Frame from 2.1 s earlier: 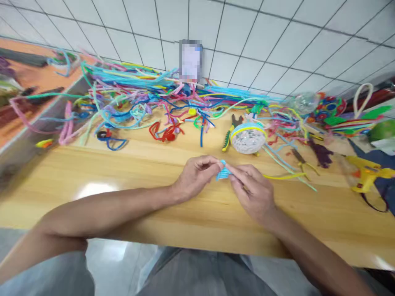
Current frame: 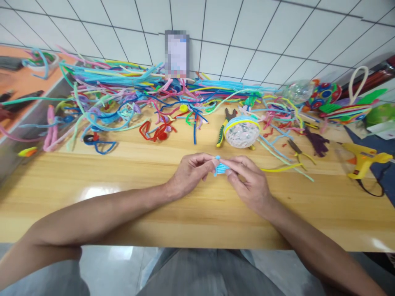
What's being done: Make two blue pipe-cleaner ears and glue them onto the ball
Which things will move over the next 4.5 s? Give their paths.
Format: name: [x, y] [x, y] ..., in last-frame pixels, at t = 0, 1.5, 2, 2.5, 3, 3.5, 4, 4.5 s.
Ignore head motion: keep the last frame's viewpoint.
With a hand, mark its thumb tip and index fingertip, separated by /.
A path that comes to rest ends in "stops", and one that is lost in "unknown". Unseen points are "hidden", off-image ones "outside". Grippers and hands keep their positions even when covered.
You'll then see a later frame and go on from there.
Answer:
folded light-blue pipe cleaner: [221, 168] [218, 162] [220, 162] [221, 163] [221, 166] [220, 161] [221, 159] [228, 122]
left hand: [223, 162]/[220, 167] [217, 155]/[213, 165] [220, 158]/[216, 164] [222, 160]/[219, 161] [223, 162]/[221, 165] [218, 154]/[217, 158] [218, 152]/[217, 155] [225, 112]/[219, 124]
right hand: [229, 170]/[216, 161] [224, 170]/[223, 164] [225, 169]/[226, 168] [227, 169]/[228, 170] [228, 169]/[226, 169] [232, 163]/[229, 164] [234, 158]/[231, 160] [246, 121]/[237, 123]

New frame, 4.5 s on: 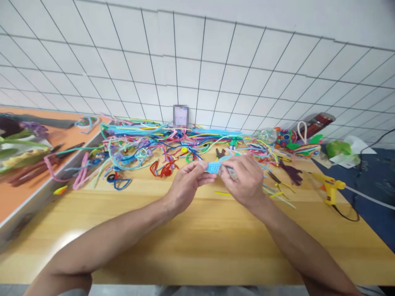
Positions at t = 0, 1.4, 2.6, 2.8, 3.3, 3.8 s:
folded light-blue pipe cleaner: [214, 167] [237, 151] stops
left hand: [210, 163]/[209, 167] [231, 154]/[232, 156] [233, 147]/[229, 148] stops
right hand: [225, 165]/[219, 167] [247, 149]/[244, 152] [238, 150]/[235, 145] stops

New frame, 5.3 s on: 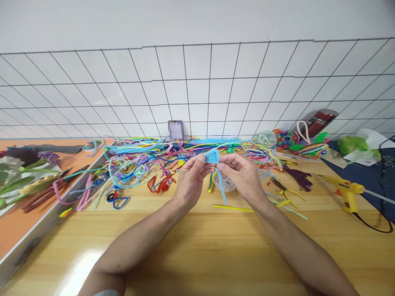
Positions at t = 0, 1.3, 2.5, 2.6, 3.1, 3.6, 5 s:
folded light-blue pipe cleaner: [213, 157] [215, 157] [196, 191] [196, 196] [212, 225] [212, 229] [210, 208]
left hand: [206, 156]/[207, 157] [209, 157]/[212, 156] [190, 186]/[199, 184] [192, 192]/[199, 189] [210, 217]/[214, 216] [212, 221]/[214, 221] [216, 220]/[209, 222]
right hand: [215, 166]/[218, 162] [218, 165]/[218, 166] [203, 194]/[206, 195] [203, 198]/[206, 200] [218, 222]/[218, 224] [219, 226]/[219, 228] [215, 220]/[212, 219]

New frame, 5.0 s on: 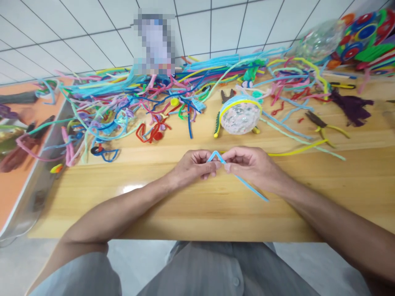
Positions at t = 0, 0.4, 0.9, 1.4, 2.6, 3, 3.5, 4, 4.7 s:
folded light-blue pipe cleaner: [217, 155] [217, 154] [220, 155] [222, 159] [216, 168] [217, 171] [214, 159] [215, 165] [212, 164]
left hand: [225, 168]/[215, 171] [223, 164]/[214, 169] [225, 163]/[220, 162] [218, 158]/[218, 158] [230, 177]/[222, 169] [227, 175]/[220, 172] [220, 160]/[215, 158] [222, 169]/[221, 169] [215, 168]/[217, 170]
right hand: [224, 168]/[220, 167] [223, 168]/[219, 163] [225, 163]/[225, 164] [228, 161]/[228, 162] [225, 169]/[225, 169] [225, 165]/[223, 167] [220, 163]/[222, 163] [229, 165]/[225, 166] [224, 166]/[222, 169]

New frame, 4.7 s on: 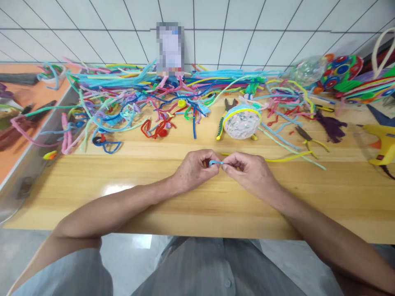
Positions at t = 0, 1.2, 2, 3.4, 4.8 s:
folded light-blue pipe cleaner: [215, 163] [218, 161] [218, 166] [217, 171] [247, 119]
left hand: [218, 166]/[219, 168] [213, 158]/[212, 163] [226, 163]/[217, 163] [229, 166]/[221, 167] [250, 115]/[238, 105]
right hand: [225, 165]/[223, 168] [218, 166]/[215, 160] [222, 161]/[222, 161] [222, 170]/[223, 166] [262, 124]/[263, 121]

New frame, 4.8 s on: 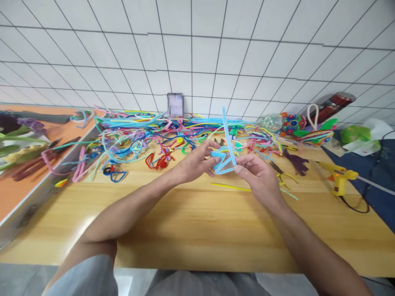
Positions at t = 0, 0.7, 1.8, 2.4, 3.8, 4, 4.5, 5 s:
folded light-blue pipe cleaner: [225, 161] [221, 147] [226, 145] [221, 151] [215, 153] [214, 153] [205, 156] [209, 162]
left hand: [225, 160]/[219, 150] [219, 149]/[223, 142] [222, 156]/[228, 142] [221, 163]/[224, 143] [209, 146]/[216, 148] [208, 146]/[215, 148] [195, 150]/[202, 153] [200, 157]/[205, 160]
right hand: [233, 166]/[235, 163] [227, 145]/[229, 143] [234, 145]/[235, 142] [226, 151]/[229, 142] [223, 149]/[223, 153] [222, 149]/[223, 152] [217, 164]/[217, 157] [215, 166]/[215, 158]

